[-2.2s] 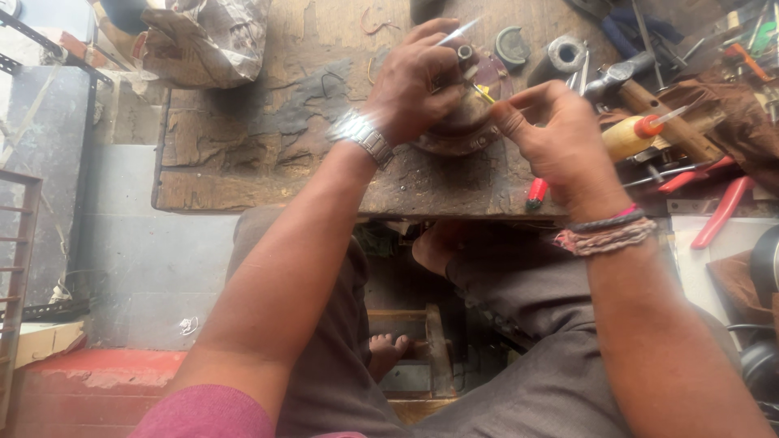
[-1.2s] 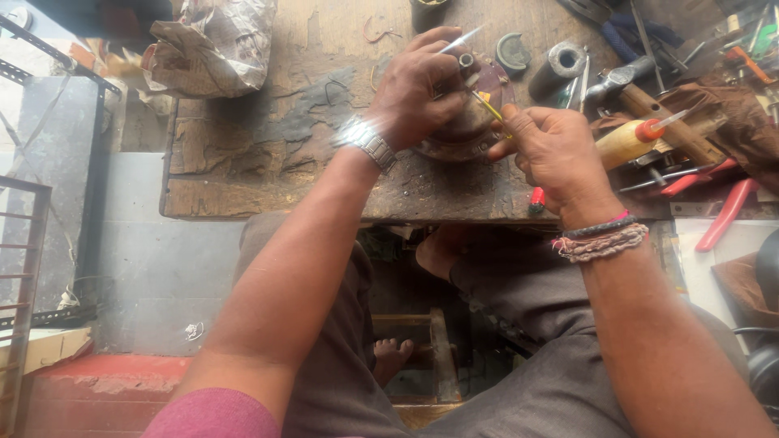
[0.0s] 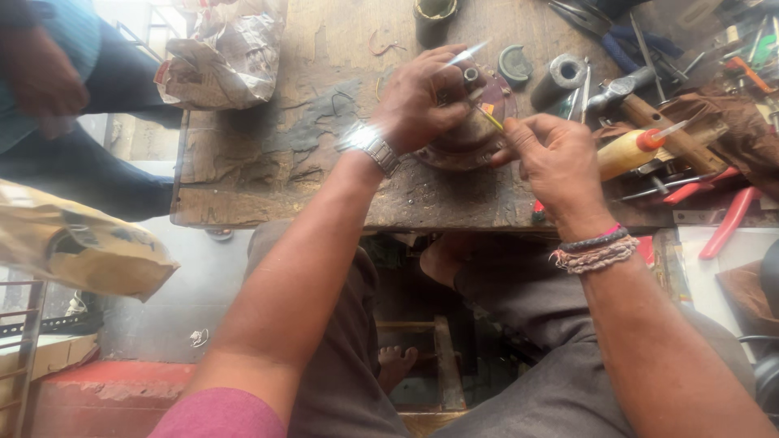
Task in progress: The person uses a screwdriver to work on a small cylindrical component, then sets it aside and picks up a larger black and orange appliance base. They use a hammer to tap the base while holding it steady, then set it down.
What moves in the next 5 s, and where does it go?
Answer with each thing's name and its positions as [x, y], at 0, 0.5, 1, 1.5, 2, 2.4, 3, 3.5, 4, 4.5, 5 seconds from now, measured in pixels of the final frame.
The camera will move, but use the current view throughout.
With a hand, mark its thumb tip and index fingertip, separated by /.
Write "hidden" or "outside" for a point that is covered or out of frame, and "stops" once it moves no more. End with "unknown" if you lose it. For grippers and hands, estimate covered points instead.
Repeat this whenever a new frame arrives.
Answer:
small yellow screwdriver: [495, 123] [496, 120] [492, 124] [503, 136] [506, 117] [482, 127] [496, 128] [510, 117] [512, 119] [493, 135] [506, 125]
round maroon fan motor: [469, 122] [469, 120] [468, 123] [471, 123] [464, 121] [470, 123] [469, 129] [468, 130] [468, 133] [468, 135] [464, 138]
shiny cylindrical capacitor: [465, 55] [468, 52] [468, 56] [466, 60] [453, 68] [457, 70] [461, 73] [461, 69] [467, 70] [467, 78] [469, 77]
left hand: [466, 108]/[467, 98] [474, 103]/[479, 83] [475, 104]/[470, 100] [465, 122]/[456, 120] [439, 125]/[432, 116] [456, 146]/[448, 131] [461, 151]/[455, 143] [460, 130]/[447, 136] [467, 120]/[455, 131] [460, 141]/[465, 136] [455, 135]/[464, 122]
right hand: [507, 122]/[502, 136] [506, 126]/[507, 128] [495, 139]/[500, 136] [509, 133]/[500, 144] [469, 146]/[470, 128] [462, 144]/[464, 133] [473, 141]/[474, 135] [486, 129]/[486, 107] [487, 136]/[496, 127] [480, 141]/[475, 129] [477, 132]/[485, 98]

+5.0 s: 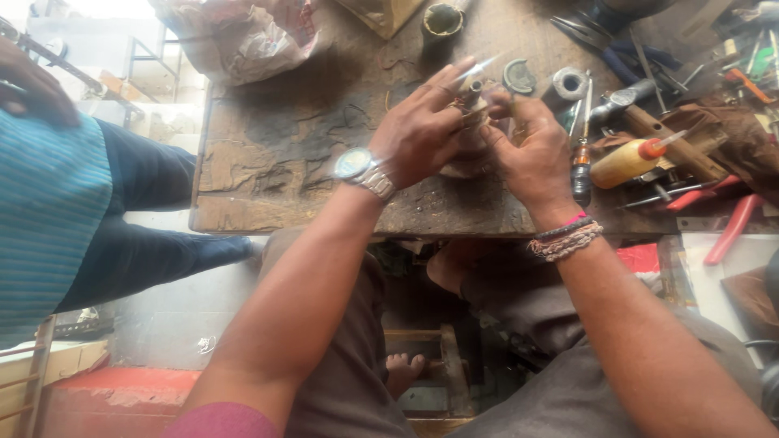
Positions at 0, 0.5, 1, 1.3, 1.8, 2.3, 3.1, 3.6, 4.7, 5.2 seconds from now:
small yellow screwdriver: [512, 118] [506, 115] [507, 117] [507, 115] [507, 116] [511, 116] [509, 144] [506, 132] [502, 131] [501, 143]
shiny cylindrical capacitor: [476, 71] [478, 71] [481, 72] [481, 70] [481, 71] [484, 72] [490, 120] [494, 117] [489, 114] hidden
left hand: [461, 128]/[470, 115] [447, 120]/[443, 121] [451, 119]/[444, 121] [451, 119]/[446, 119] [455, 117]/[454, 116] [460, 120]/[456, 116] [479, 111]/[467, 108] [474, 113]/[467, 107] [474, 112]/[465, 110] [469, 120]/[464, 116]
right hand: [484, 125]/[491, 91] [485, 118]/[486, 105] [486, 118]/[486, 104] [487, 119]/[486, 104] [488, 119]/[486, 105] [488, 118]/[486, 104] [507, 159]/[514, 133] [508, 141]/[513, 126] [503, 135]/[512, 138] [512, 136]/[511, 156]

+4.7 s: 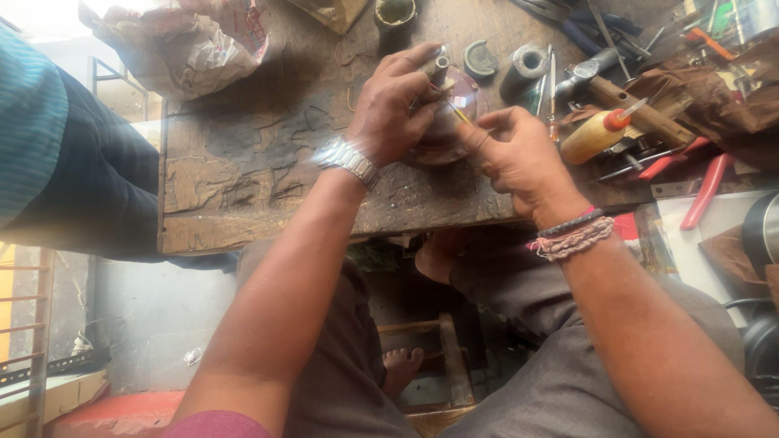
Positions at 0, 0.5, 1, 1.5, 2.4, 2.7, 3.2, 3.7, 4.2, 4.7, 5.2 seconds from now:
small yellow screwdriver: [464, 119] [464, 129] [466, 133] [463, 125] [461, 121] [466, 128] [534, 75] [529, 79] [534, 67] stops
shiny cylindrical capacitor: [449, 103] hidden hidden hidden hidden hidden hidden hidden hidden [426, 64] [426, 64]
left hand: [434, 104]/[425, 103] [431, 112]/[425, 109] [432, 110]/[425, 113] [432, 108]/[425, 113] [429, 108]/[427, 112] [432, 105]/[424, 110] [465, 103]/[453, 38] [465, 97]/[448, 68] [456, 101]/[467, 96] [413, 53]/[391, 36] [448, 72]/[398, 74]
right hand: [466, 123]/[475, 125] [475, 123]/[477, 142] [479, 125]/[467, 150] [474, 136]/[476, 145] [469, 131]/[462, 138] [475, 121]/[468, 132] [539, 92]/[535, 99] [530, 96]/[528, 102] [537, 86]/[535, 89] [541, 83]/[539, 88] [541, 81]/[540, 85]

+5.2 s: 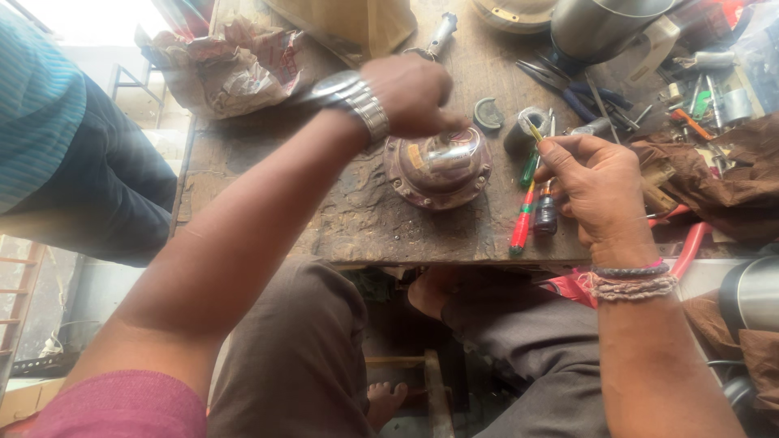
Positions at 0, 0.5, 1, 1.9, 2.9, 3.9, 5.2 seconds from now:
small yellow screwdriver: [537, 135] [505, 171] [482, 192] stops
yellow oil bottle with red cap: [591, 197] [591, 197] [591, 197] [602, 170] [495, 174] [491, 175] [594, 180]
shiny cylindrical capacitor: [449, 153] [466, 130] [463, 133] [457, 137] [461, 123] [460, 122] hidden
left hand: [462, 127]/[416, 122] [477, 155]/[436, 120] [473, 159]/[474, 125] [435, 166]/[471, 117] [441, 135]/[443, 112] [443, 132]/[441, 104] [439, 169]/[475, 137]
right hand: [542, 146]/[541, 149] [499, 193]/[508, 163] [616, 168]/[646, 147] [581, 186]/[601, 148] [478, 187]/[500, 153] [478, 189]/[499, 158] [582, 190]/[617, 155]

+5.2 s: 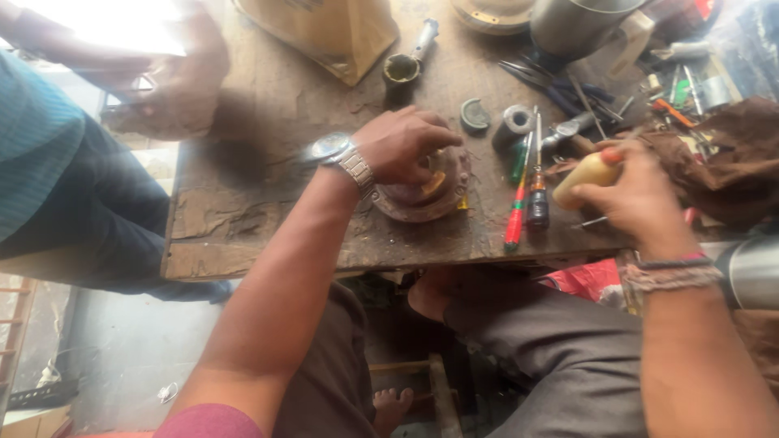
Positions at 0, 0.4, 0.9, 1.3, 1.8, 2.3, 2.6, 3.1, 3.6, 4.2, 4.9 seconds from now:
round maroon fan motor: [420, 178] [427, 176] [442, 196] [447, 207] [432, 189] [426, 184] [426, 184] [447, 190] [435, 190] [439, 202] [464, 237]
wooden-handled hammer: [589, 148] [589, 148] [589, 148] [589, 148] [589, 148] [635, 139] [776, 160] [533, 292] [520, 286] [673, 166] [675, 155]
left hand: [434, 174]/[467, 141] [434, 179]/[458, 128] [459, 187]/[471, 139] [472, 191]/[486, 149] [446, 172]/[453, 134] [442, 166]/[449, 130] [440, 169]/[450, 129] [459, 175]/[466, 132] [457, 176]/[461, 129] [454, 186]/[461, 152] [477, 226]/[501, 186]
right hand: [577, 188]/[609, 152] [602, 202]/[662, 157] [489, 166]/[476, 194] [513, 177]/[492, 186] [640, 140]/[654, 130] [615, 153]/[638, 136] [764, 166]/[736, 176] [533, 271]/[504, 274] [531, 264]/[502, 266] [689, 168]/[696, 148] [433, 169]/[420, 175]

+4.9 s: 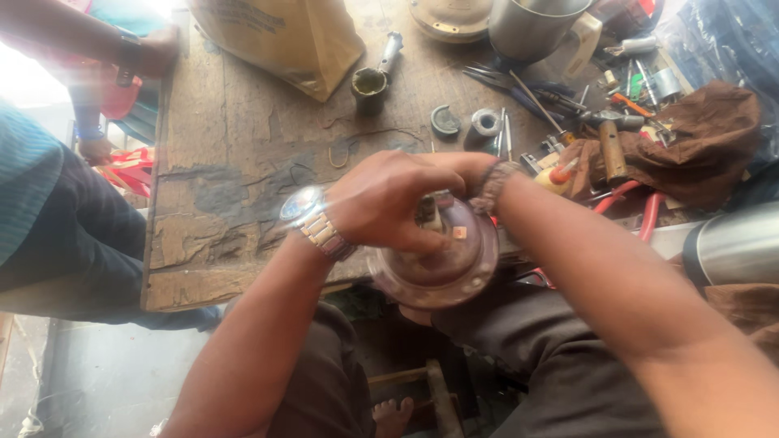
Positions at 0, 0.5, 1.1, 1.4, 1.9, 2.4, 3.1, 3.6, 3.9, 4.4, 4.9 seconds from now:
round maroon fan motor: [432, 248] [404, 213] [393, 205] [393, 206] [390, 206] [390, 205] [388, 206] [387, 204] [387, 202] [387, 198] [392, 184]
left hand: [443, 236]/[460, 194] [421, 190]/[424, 159] [404, 188]/[407, 153] [404, 192]/[408, 153] [401, 190]/[408, 146] [400, 189]/[405, 147] [403, 199]/[403, 150] [398, 194]/[402, 148] [398, 189]/[402, 148] [398, 183]/[403, 144] [395, 164]/[405, 129]
right hand: [399, 182]/[387, 190] outside outside/[433, 436] [455, 404]/[447, 380] [444, 381]/[443, 371] [445, 379]/[443, 368] [448, 380]/[444, 367] [447, 381]/[443, 366] [446, 379]/[442, 365] [445, 377]/[442, 365] [442, 374]/[442, 365]

